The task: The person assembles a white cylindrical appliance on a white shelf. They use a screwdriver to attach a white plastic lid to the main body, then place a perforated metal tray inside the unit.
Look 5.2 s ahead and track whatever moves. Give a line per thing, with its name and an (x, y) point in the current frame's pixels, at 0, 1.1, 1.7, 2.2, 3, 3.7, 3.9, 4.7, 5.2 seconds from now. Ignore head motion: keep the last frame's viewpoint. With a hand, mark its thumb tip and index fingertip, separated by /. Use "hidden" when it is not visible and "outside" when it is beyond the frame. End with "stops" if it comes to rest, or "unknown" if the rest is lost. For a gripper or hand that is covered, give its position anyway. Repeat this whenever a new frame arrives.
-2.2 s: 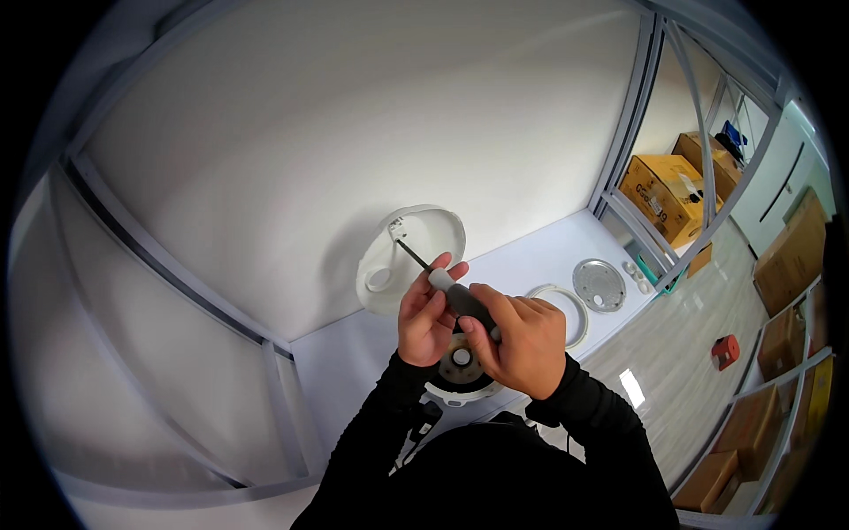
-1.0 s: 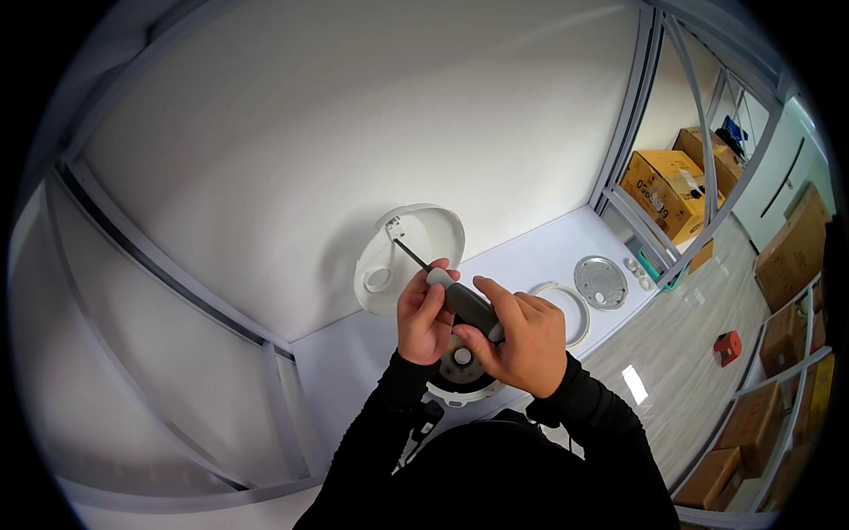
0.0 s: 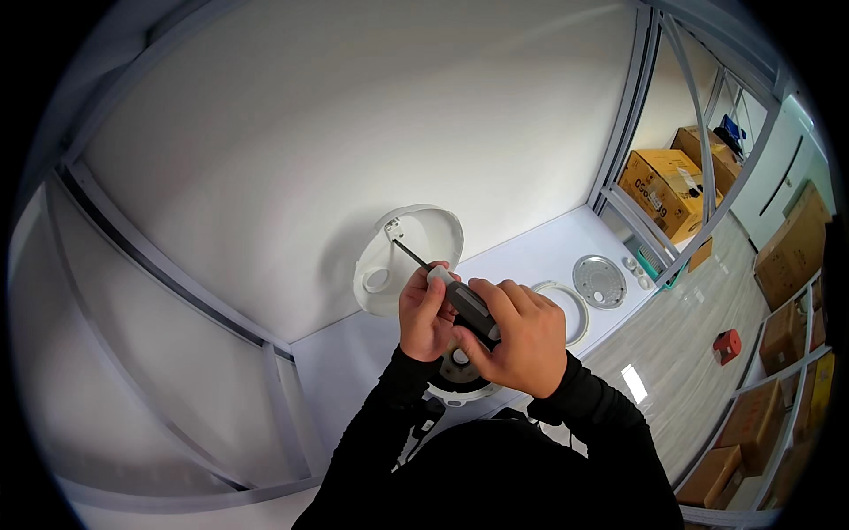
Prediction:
gray-handled screwdriver: (447, 284) (445, 282) (446, 283) (449, 283) (507, 310) (585, 266) (589, 274) (614, 280) (613, 286)
left hand: (431, 278)/(442, 264) (430, 285)/(443, 270) (434, 285)/(443, 263) (424, 280)/(429, 258) (494, 316)/(495, 297) (561, 307)/(552, 295) (540, 328)/(524, 319) (568, 326)/(560, 314) (598, 324)/(573, 286)
right hand: (463, 326)/(476, 283) (463, 317)/(477, 291) (463, 318)/(478, 288) (471, 320)/(479, 288) (528, 332)/(522, 297) (602, 286)/(601, 273) (600, 291)/(601, 280) (619, 297)/(622, 287) (619, 302)/(619, 289)

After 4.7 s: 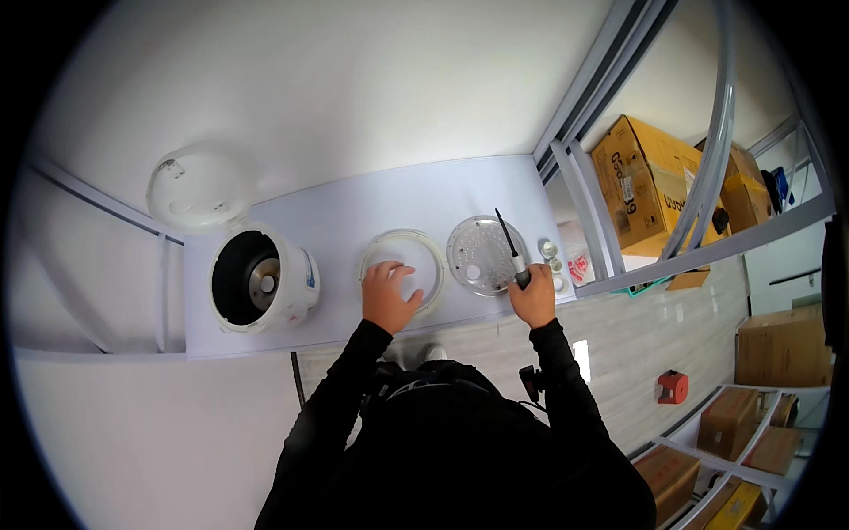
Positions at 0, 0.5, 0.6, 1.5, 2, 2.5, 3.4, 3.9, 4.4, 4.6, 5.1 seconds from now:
gray-handled screwdriver: (517, 261) (517, 267) (518, 263) (497, 245) (452, 258) (442, 266) stops
round perforated metal tray: (486, 254) (486, 256) (487, 255) (458, 250) (411, 273) (403, 276) stops
left hand: (417, 292)/(411, 274) (468, 304)/(455, 247) (469, 303)/(454, 246) (444, 298)/(424, 245) (409, 321)/(374, 268) (402, 326)/(368, 277) (400, 323)/(370, 277) (404, 324)/(375, 283) (404, 324)/(370, 279) stops
right hand: (513, 284)/(525, 274) (514, 289)/(525, 274) (515, 283)/(525, 270) (494, 272)/(502, 253) (454, 285)/(462, 263) (445, 291)/(452, 268) stops

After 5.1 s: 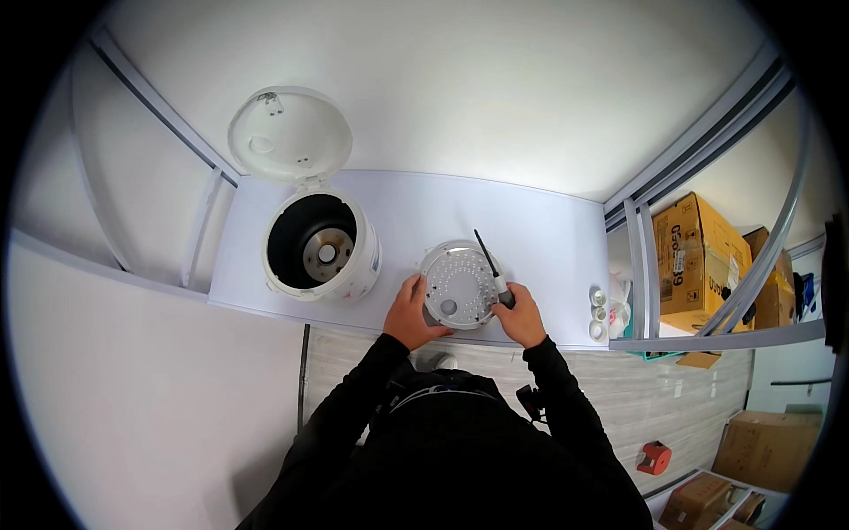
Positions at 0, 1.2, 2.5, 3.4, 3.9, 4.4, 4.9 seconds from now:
gray-handled screwdriver: (499, 281) (506, 277) (483, 300) (499, 295) (497, 297) (499, 306) (460, 339)
round perforated metal tray: (459, 284) (462, 278) (475, 273) stops
left hand: (449, 331)/(422, 276) (454, 319)/(423, 272) (464, 308)/(452, 277) (450, 305)/(443, 303) (453, 303)/(449, 303) (446, 301)/(442, 299) (396, 322)/(397, 316)
right hand: (495, 306)/(507, 286) (503, 298)/(514, 282) (495, 319)/(495, 296) (504, 315)/(506, 294) (501, 317)/(504, 299) (506, 327)/(513, 312) (473, 360)/(477, 344)

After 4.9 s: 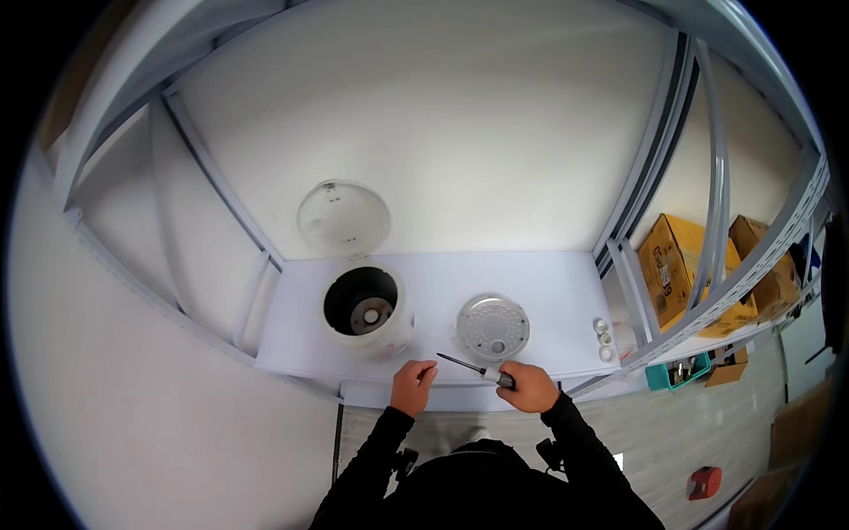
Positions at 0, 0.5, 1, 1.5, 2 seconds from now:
gray-handled screwdriver: (488, 374) (448, 428) (438, 448) (443, 460) (461, 436)
left hand: (433, 368)/(433, 365) (387, 420)/(389, 410) (381, 442)/(385, 435) (383, 459)/(388, 452) (408, 441)/(414, 432)
right hand: (501, 390)/(503, 376) (460, 443)/(458, 425) (448, 459)/(448, 445) (454, 470)/(454, 452) (494, 437)/(498, 420)

